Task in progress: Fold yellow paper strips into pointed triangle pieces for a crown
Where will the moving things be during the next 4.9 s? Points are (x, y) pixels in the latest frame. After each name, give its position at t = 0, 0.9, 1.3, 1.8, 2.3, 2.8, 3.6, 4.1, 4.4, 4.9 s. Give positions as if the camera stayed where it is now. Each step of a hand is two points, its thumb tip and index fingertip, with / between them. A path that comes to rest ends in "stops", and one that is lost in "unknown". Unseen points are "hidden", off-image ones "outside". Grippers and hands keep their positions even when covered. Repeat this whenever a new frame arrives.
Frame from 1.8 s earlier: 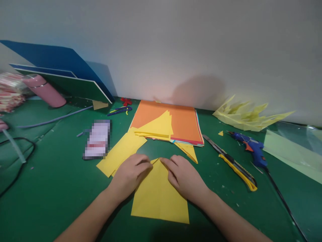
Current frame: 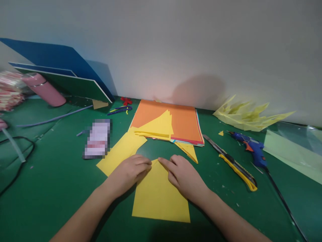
yellow paper sheet with folded corners: (159, 191) (159, 191) (159, 191) (160, 191) (160, 190) (160, 191) (160, 192) (163, 194) (160, 197) (168, 173)
left hand: (150, 168)/(152, 172) (148, 169)/(152, 171) (147, 168)/(151, 172) (153, 168)/(157, 164) (151, 167)/(153, 168) (150, 166)/(150, 170) (150, 172)/(153, 173) (155, 176)/(159, 177) (156, 181)/(156, 179) (157, 185)/(148, 185)
right hand: (170, 169)/(159, 160) (170, 169)/(158, 159) (170, 169)/(158, 159) (169, 169)/(157, 159) (169, 169)/(159, 159) (170, 169)/(160, 160) (170, 168)/(160, 157) (168, 168)/(162, 167) (163, 173)/(159, 167) (155, 185)/(149, 172)

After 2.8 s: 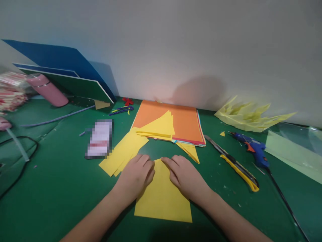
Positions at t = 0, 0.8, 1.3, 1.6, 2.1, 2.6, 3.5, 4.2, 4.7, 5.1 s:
yellow paper sheet with folded corners: (162, 191) (162, 191) (165, 193) (162, 197) (170, 173) (165, 162) (161, 167) (163, 167) (162, 171) (161, 173)
left hand: (152, 166)/(152, 170) (152, 172)/(155, 173) (157, 176)/(161, 177) (158, 181)/(158, 179) (158, 185)/(150, 185) (162, 191)/(154, 189) (163, 193)/(167, 189) (165, 187)/(170, 181) (163, 186)/(162, 162) (164, 186)/(162, 164)
right hand: (171, 169)/(162, 160) (172, 168)/(161, 157) (170, 168)/(164, 167) (165, 173)/(161, 167) (157, 185)/(151, 172) (154, 193)/(150, 183) (177, 159)/(170, 153) (178, 157)/(184, 144) (177, 157)/(177, 147) (171, 165)/(164, 159)

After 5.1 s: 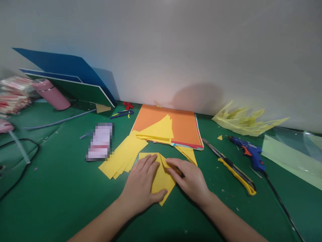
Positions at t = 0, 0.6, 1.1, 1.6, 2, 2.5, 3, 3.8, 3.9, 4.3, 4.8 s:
right hand: (170, 168)/(164, 162) (166, 176)/(158, 173) (166, 176)/(159, 172) (166, 177)/(159, 171) (165, 177)/(159, 172) (165, 178)/(159, 171) (165, 178)/(159, 171) (168, 171)/(164, 170) (173, 169)/(167, 170) (181, 169)/(174, 169) (182, 171)/(175, 171)

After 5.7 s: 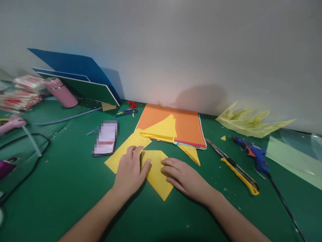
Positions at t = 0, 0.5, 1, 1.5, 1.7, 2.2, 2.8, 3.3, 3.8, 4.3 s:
left hand: (148, 158)/(144, 149) (155, 167)/(147, 150) (157, 167)/(153, 151) (156, 166)/(164, 163) (151, 160)/(154, 155) (150, 159)/(152, 154) (150, 159)/(152, 153) (151, 157)/(154, 154) (162, 168)/(162, 165) (160, 171)/(166, 167)
right hand: (166, 177)/(160, 175) (168, 177)/(162, 174) (168, 177)/(161, 173) (169, 177)/(164, 173) (169, 177)/(164, 174) (165, 172)/(164, 170) (165, 171)/(164, 172) (164, 171)/(162, 172) (170, 167)/(167, 168) (171, 175)/(163, 173)

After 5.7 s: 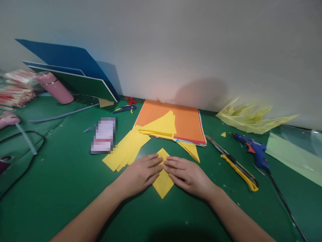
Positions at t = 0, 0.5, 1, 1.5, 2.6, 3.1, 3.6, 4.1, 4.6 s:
left hand: (160, 172)/(164, 169) (161, 171)/(164, 170) (162, 170)/(163, 172) (162, 170)/(163, 172) (162, 172)/(161, 173) (163, 174)/(160, 172) (163, 187)/(161, 167) (157, 168)/(158, 169) (157, 168)/(162, 163)
right hand: (170, 173)/(161, 171) (170, 173)/(161, 171) (172, 159)/(163, 155) (168, 156)/(160, 152) (168, 156)/(159, 152) (169, 158)/(160, 151) (167, 158)/(159, 151) (171, 155)/(166, 146) (171, 155)/(168, 149)

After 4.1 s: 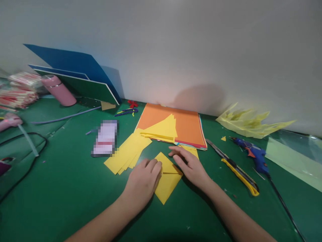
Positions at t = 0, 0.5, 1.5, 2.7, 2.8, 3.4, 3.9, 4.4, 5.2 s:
left hand: (158, 171)/(160, 172) (159, 171)/(163, 166) (159, 168)/(164, 158) (154, 169)/(163, 157) (155, 169)/(164, 157) (157, 170)/(166, 160) stops
right hand: (172, 158)/(168, 149) (173, 159)/(169, 152) (174, 160)/(168, 159) (174, 160)/(169, 161) (174, 160)/(169, 161) (180, 158)/(173, 164) (172, 157)/(160, 154) (179, 155)/(170, 158) (172, 160)/(172, 163)

